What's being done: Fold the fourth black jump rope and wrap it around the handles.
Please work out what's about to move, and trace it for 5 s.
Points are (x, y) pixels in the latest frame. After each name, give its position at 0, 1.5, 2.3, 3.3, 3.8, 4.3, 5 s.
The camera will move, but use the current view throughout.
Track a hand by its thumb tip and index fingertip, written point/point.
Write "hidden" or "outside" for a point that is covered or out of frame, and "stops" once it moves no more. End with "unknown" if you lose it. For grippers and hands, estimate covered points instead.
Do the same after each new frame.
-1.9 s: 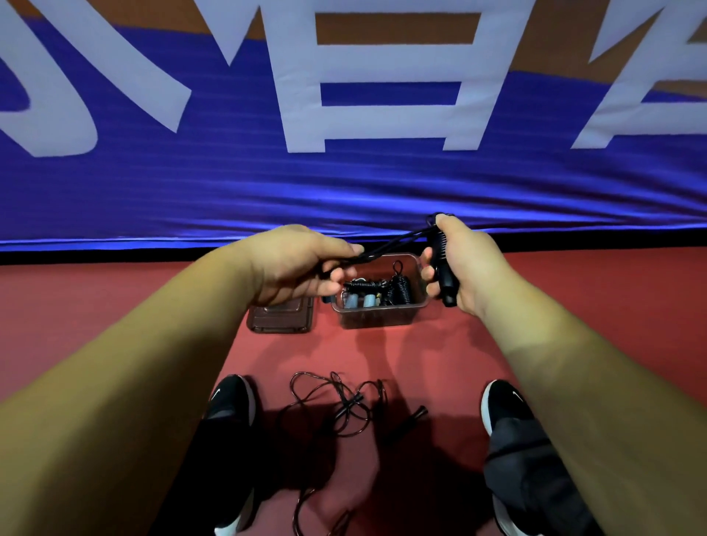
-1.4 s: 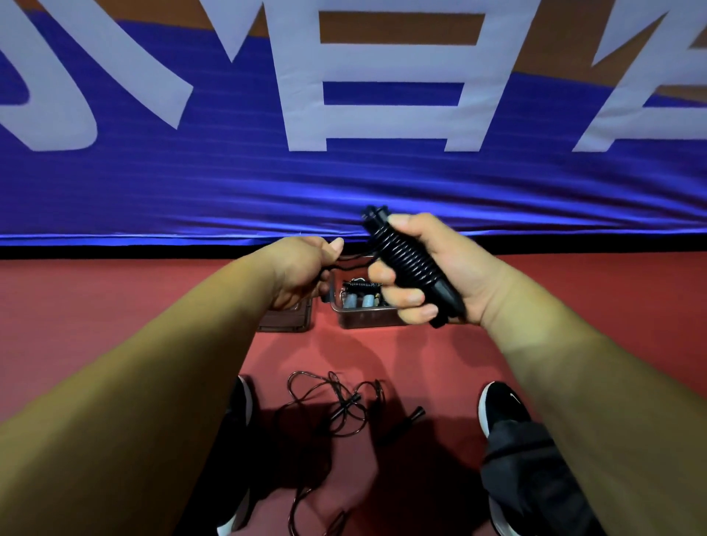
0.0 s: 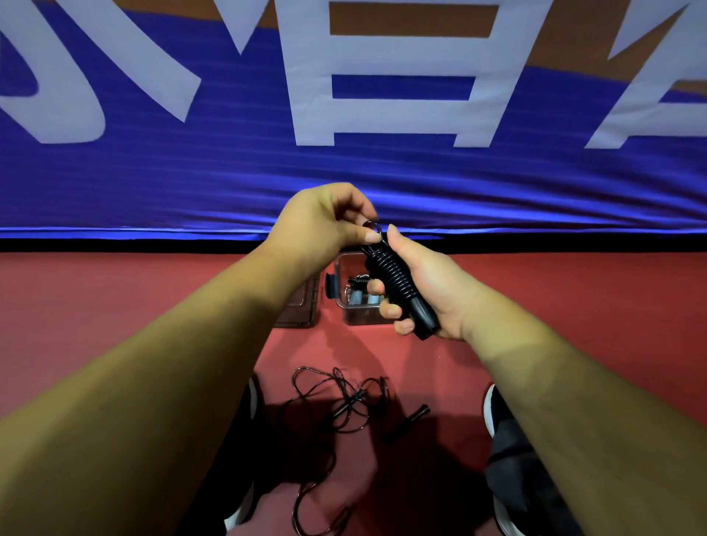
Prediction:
black jump rope: (395, 279) (390, 286) (402, 281) (419, 283) (429, 282) (434, 282) (429, 294)
left hand: (373, 239)/(370, 221) (374, 241)/(375, 237) (393, 230)/(383, 248) (397, 239)/(391, 250) (408, 229)/(408, 234) (404, 238)/(410, 241) (392, 262)/(397, 262)
right hand: (387, 227)/(369, 264) (379, 229)/(359, 266) (401, 228)/(382, 256) (408, 233)/(388, 258) (417, 237)/(407, 259) (415, 240)/(402, 263) (405, 245)/(398, 278)

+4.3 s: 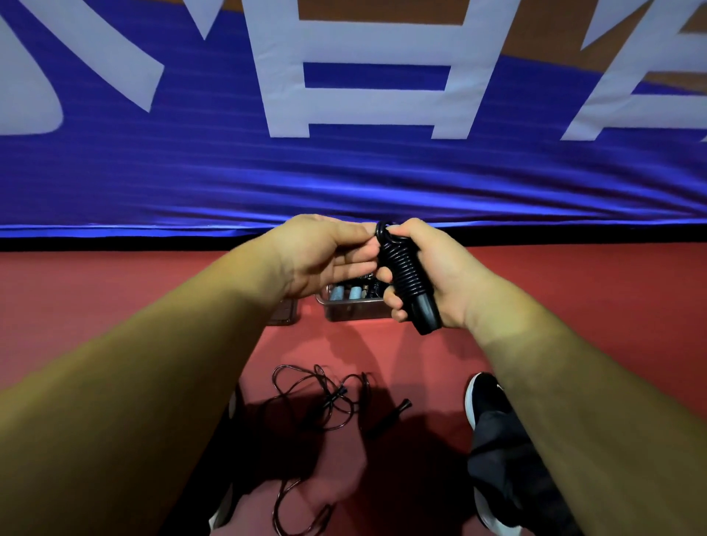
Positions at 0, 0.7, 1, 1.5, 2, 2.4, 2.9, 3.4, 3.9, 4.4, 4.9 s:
black jump rope: (407, 276) (401, 288) (406, 303) (411, 291) (399, 298) (402, 294) (391, 281) (389, 260) (389, 248) (387, 257) (384, 279)
left hand: (375, 231)/(381, 234) (363, 256)/(368, 256) (363, 267)/(369, 267) (376, 254)/(377, 255) (364, 262)/(370, 263) (357, 249)/(366, 251) (366, 247)/(359, 255) (373, 237)/(370, 234) (366, 227)/(364, 229) (364, 245)/(364, 237) (362, 240)/(367, 244)
right hand: (387, 233)/(373, 257) (376, 238)/(370, 273) (378, 246)/(375, 275) (385, 253)/(379, 278) (378, 256)/(368, 280) (376, 255)/(376, 263) (359, 253)/(373, 258) (355, 246)/(380, 241) (359, 247)/(384, 237) (352, 255)/(379, 254) (361, 229)/(362, 248)

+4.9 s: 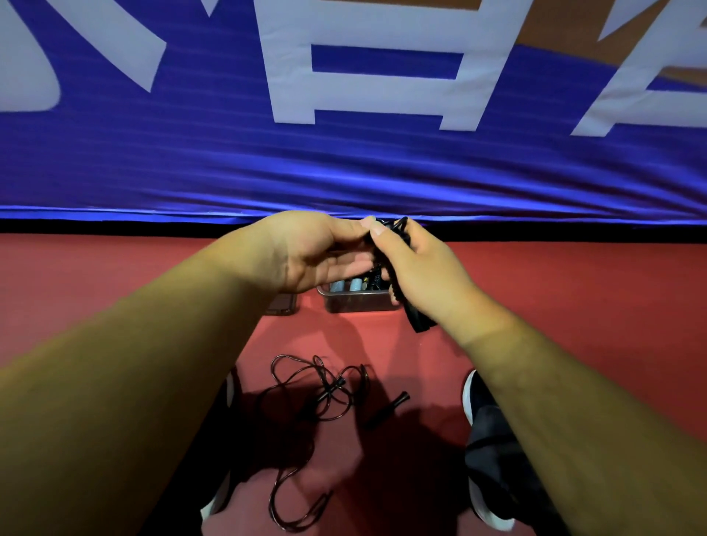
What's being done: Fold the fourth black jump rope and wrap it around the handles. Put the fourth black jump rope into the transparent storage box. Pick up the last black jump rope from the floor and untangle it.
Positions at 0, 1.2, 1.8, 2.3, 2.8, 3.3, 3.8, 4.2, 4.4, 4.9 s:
black jump rope: (392, 271) (398, 269) (376, 285) (379, 294) (376, 264) (380, 256) (376, 275) stops
black jump rope: (325, 397) (325, 397) (325, 397) (325, 397) (325, 397) (325, 397) (325, 397) (325, 397) (325, 397) (325, 362)
left hand: (371, 230)/(376, 235) (392, 251)/(375, 278) (356, 261)/(343, 280) (343, 275)/(345, 284) (372, 287)/(357, 287) (351, 271)/(355, 276) (339, 287)/(351, 288) (342, 383)/(336, 377) (338, 427)/(330, 393) (331, 391)/(326, 364)
right hand: (371, 218)/(371, 238) (371, 283)/(385, 265) (365, 300)/(374, 300) (367, 312)/(379, 315) (356, 266)/(362, 272) (372, 266)/(381, 271) (377, 275)/(374, 277) (367, 382)/(369, 386) (375, 418)/(377, 403) (369, 399)/(369, 396)

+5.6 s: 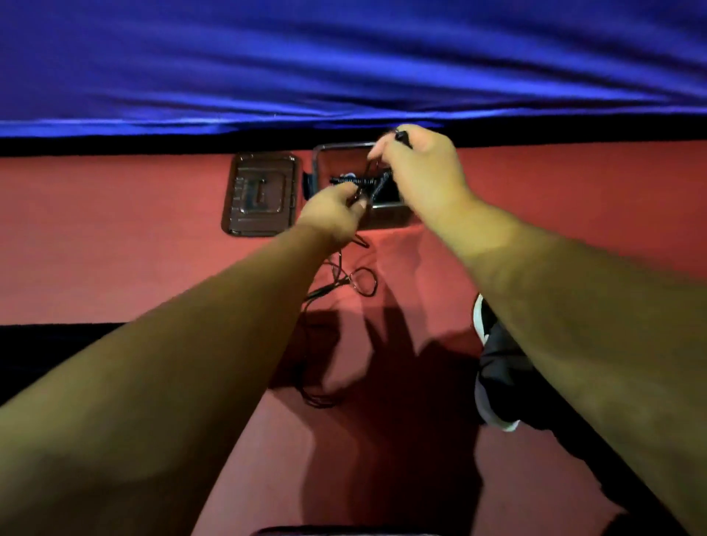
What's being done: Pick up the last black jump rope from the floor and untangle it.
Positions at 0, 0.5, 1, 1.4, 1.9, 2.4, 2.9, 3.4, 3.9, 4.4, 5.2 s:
black jump rope: (351, 243) (307, 208) (364, 204) (358, 183) (347, 147) (362, 163) (352, 136) (357, 149) (351, 132) (386, 128) (372, 121)
left hand: (364, 201)/(360, 205) (407, 28)/(369, 66) (354, 50)/(374, 133) outside (386, 161)/(369, 175) outside/(370, 25) outside/(357, 76) (373, 26)/(393, 40) outside (387, 201)/(376, 215) (375, 65)/(396, 117)
right hand: (386, 153)/(371, 161) outside (476, 51)/(468, 51) (350, 86)/(353, 126) outside (409, 124)/(385, 128) (401, 27)/outside (445, 100)/(401, 89) (358, 32)/(341, 48) outside (535, 65)/(526, 51)

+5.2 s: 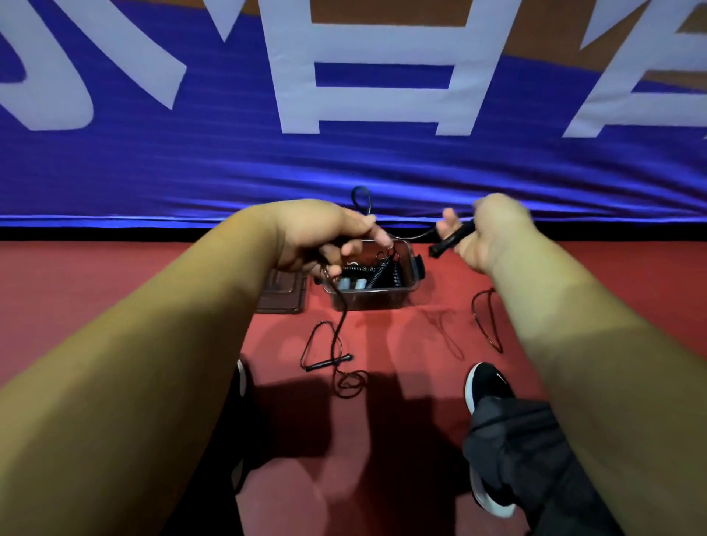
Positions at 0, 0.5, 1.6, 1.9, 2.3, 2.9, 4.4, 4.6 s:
black jump rope: (370, 243) (362, 269) (405, 267) (390, 262) (379, 253) (368, 271) (390, 271) (402, 270)
left hand: (371, 218)/(385, 245) (343, 162)/(353, 151) (373, 156)/(381, 170) (307, 160)/(332, 169) (368, 274)/(384, 276) (355, 185)/(364, 184) (271, 177)/(311, 193) (300, 186)/(313, 254)
right hand: (474, 213)/(469, 203) (369, 261)/(347, 265) (388, 234)/(373, 244) (385, 195)/(371, 225) (432, 158)/(421, 163) (372, 244)/(344, 246) (373, 225)/(362, 250) (385, 210)/(376, 240)

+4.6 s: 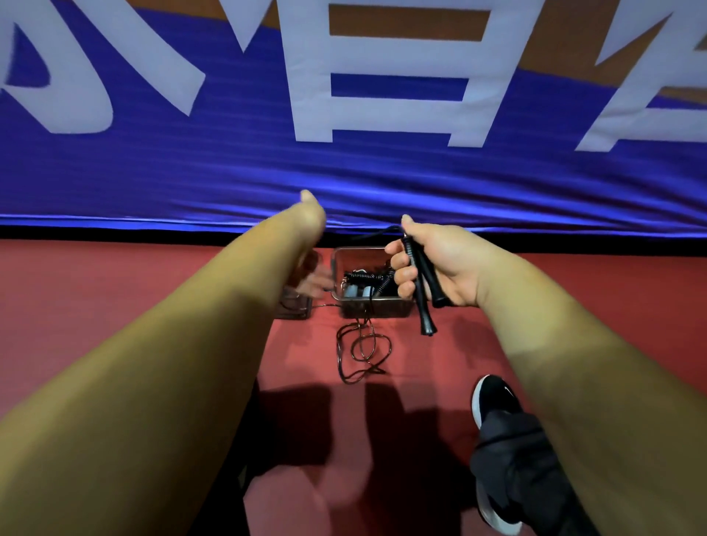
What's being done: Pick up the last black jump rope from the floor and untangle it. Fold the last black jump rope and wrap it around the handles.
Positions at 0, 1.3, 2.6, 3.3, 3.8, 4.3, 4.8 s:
black jump rope: (414, 282) (385, 227) (394, 206) (401, 191) (415, 195) (479, 187) (417, 206)
left hand: (315, 196)/(326, 262) (361, 204)/(368, 213) (365, 232)/(384, 226) (393, 195)/(402, 184) (368, 147)/(367, 173) (389, 285)/(370, 309) (371, 224)/(363, 235)
right hand: (400, 222)/(390, 251) (394, 238)/(405, 238) (415, 203)/(416, 221) (360, 215)/(380, 191) (377, 187)/(384, 197) (456, 144)/(452, 153) (402, 232)/(399, 215)

